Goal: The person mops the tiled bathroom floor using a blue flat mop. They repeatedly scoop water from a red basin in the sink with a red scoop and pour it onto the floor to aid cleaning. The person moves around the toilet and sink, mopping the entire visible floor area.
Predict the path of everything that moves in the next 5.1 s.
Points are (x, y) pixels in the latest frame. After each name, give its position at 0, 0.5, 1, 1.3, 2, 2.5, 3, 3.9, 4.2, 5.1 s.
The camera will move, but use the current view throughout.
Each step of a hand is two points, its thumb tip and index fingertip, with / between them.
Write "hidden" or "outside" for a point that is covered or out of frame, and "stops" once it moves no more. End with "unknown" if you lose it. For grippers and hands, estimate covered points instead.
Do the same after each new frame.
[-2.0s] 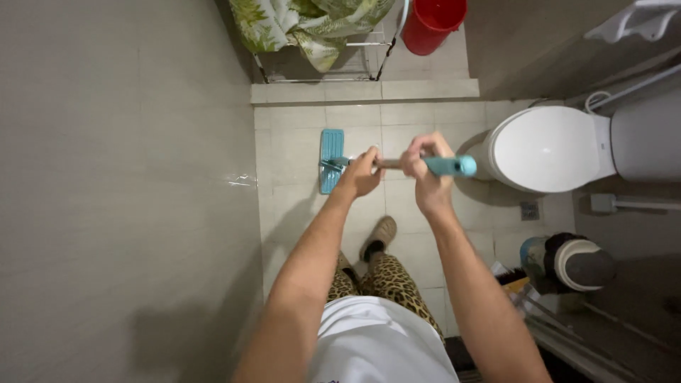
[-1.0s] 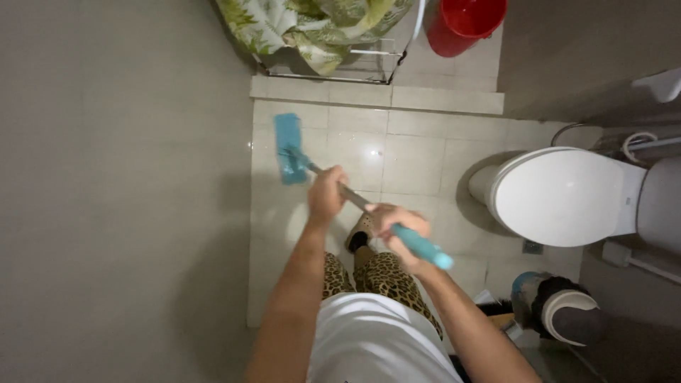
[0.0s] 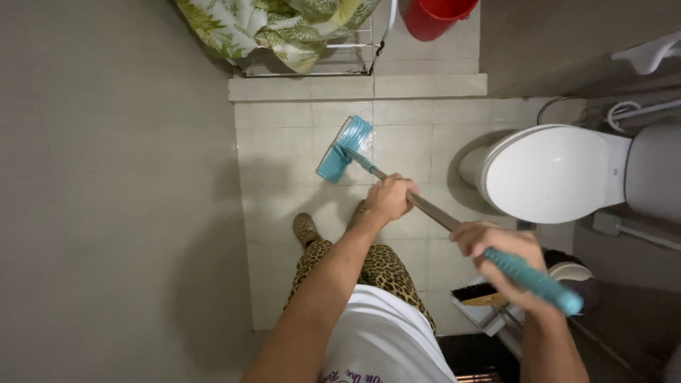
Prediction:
blue flat mop with metal handle: (417, 201) (362, 189) (342, 195) (397, 200) (495, 216) (400, 206) (461, 225) (533, 294) (523, 257) (415, 231)
left hand: (421, 193)/(413, 192) (359, 191)/(362, 189) (349, 193)/(337, 190) (402, 197)/(385, 199) (488, 211)/(473, 196) (391, 193)/(379, 187) (450, 214)/(442, 207) (516, 288)/(508, 275) (507, 246)/(505, 231) (412, 215)/(401, 202)
right hand: (474, 262)/(475, 261) (404, 235)/(409, 232) (383, 238)/(388, 238) (461, 253)/(462, 255) (578, 300)/(577, 297) (462, 255)/(461, 261) (522, 296)/(527, 292) outside (571, 343)/(566, 344) (463, 312)/(467, 311)

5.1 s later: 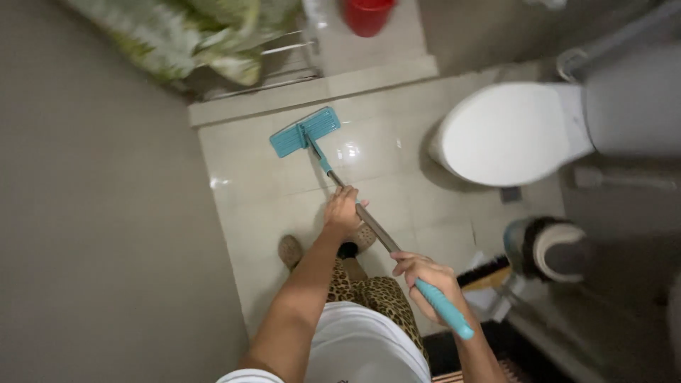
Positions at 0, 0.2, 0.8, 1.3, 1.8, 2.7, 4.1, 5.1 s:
blue flat mop with metal handle: (364, 215) (320, 220) (236, 208) (258, 229) (333, 233) (292, 254) (465, 231) (310, 285)
left hand: (366, 201)/(355, 191) (325, 205)/(314, 199) (250, 194)/(240, 202) (284, 207)/(273, 214) (352, 209)/(345, 211) (299, 244)/(286, 234) (460, 222)/(452, 220) (314, 269)/(307, 265)
right hand: (411, 285)/(414, 284) (364, 278)/(370, 280) (272, 216)/(272, 198) (277, 250)/(271, 246) (335, 296)/(344, 293) (331, 295)/(335, 300) (548, 278)/(560, 274) (346, 320)/(352, 321)

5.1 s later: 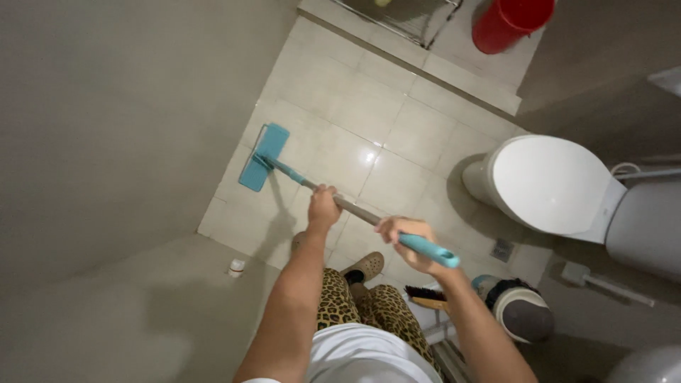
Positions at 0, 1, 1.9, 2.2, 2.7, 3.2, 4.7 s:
blue flat mop with metal handle: (347, 205) (525, 257) (497, 360) (481, 375) outside outside (391, 367)
left hand: (340, 198)/(335, 193) (501, 268)/(504, 240) outside outside outside outside outside
right hand: (390, 241)/(397, 243) (601, 308)/(623, 295) (460, 308)/(460, 308) (466, 329)/(464, 330) (399, 370)/(403, 367) (314, 361)/(309, 359) (380, 319)/(380, 319)

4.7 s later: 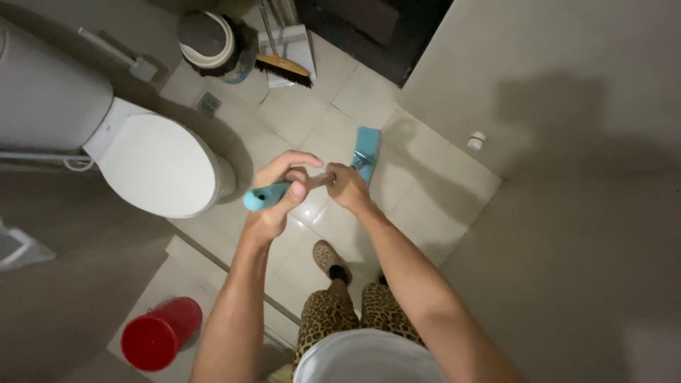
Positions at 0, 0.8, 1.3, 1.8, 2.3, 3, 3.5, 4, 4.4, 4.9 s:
blue flat mop with metal handle: (323, 179) (430, 211) (290, 212) (263, 212) (322, 204) (412, 185) (289, 164) (227, 159) (270, 135) (326, 132)
left hand: (306, 186)/(318, 167) (432, 224)/(435, 217) (278, 215)/(289, 196) (307, 263)/(305, 223) (328, 234)/(342, 181) (403, 184)/(408, 168) (256, 160)/(264, 144) (192, 175)/(199, 151) (212, 118)/(238, 95) (298, 127)/(306, 114)
right hand: (329, 178)/(330, 178) (416, 214)/(424, 212) (292, 203)/(294, 204) (266, 218)/(260, 207) (318, 205)/(318, 196) (409, 183)/(415, 183) (301, 162)/(304, 163) (243, 152)/(236, 151) (289, 136)/(291, 136) (332, 133)/(336, 135)

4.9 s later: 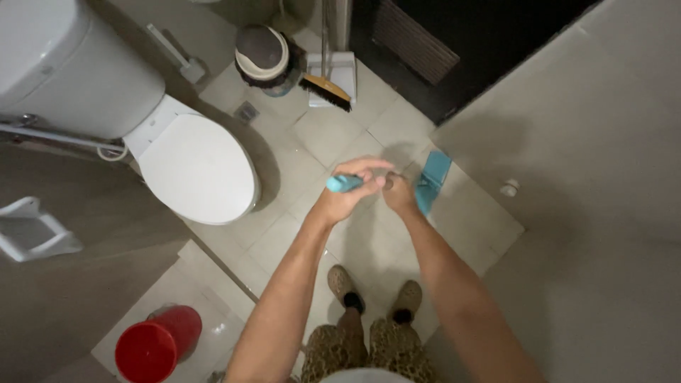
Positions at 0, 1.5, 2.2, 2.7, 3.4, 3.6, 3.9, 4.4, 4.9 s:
blue flat mop with metal handle: (387, 182) (385, 227) (443, 282) (297, 258) (220, 242) (241, 238) (287, 255) (206, 227) (183, 220)
left hand: (382, 180)/(391, 168) (405, 235)/(414, 212) (450, 303)/(456, 286) (284, 264)/(305, 237) (171, 283)/(194, 228) (150, 262)/(196, 215) (232, 273)/(252, 248) (142, 262)/(161, 226) (111, 278)/(144, 228)
right hand: (383, 179)/(385, 182) (376, 215)/(370, 216) (430, 269)/(427, 266) (300, 240)/(308, 242) (232, 226)/(233, 213) (272, 228)/(277, 228) (310, 241)/(313, 242) (228, 215)/(234, 210) (211, 207)/(214, 203)

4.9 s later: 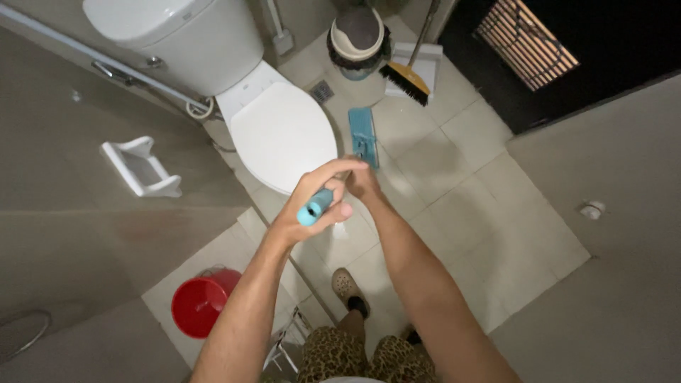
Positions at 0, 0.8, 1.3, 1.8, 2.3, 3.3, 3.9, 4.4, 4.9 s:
blue flat mop with metal handle: (345, 176) (462, 167) (510, 134) (500, 140) (498, 140) (447, 165) (497, 147) (407, 192) (432, 188)
left hand: (353, 211)/(364, 170) (487, 178)/(469, 180) (564, 148)/(556, 118) (545, 121)/(535, 109) (513, 136)/(508, 130) (452, 170)/(454, 172) (536, 159)/(536, 152) (442, 204)/(437, 203) (422, 222)/(423, 221)
right hand: (339, 171)/(340, 168) (455, 168)/(454, 166) (477, 140)/(486, 140) (465, 149)/(473, 153) (487, 144)/(484, 144) (440, 169)/(436, 169) (482, 144)/(479, 142) (389, 195)/(392, 199) (432, 190)/(431, 189)

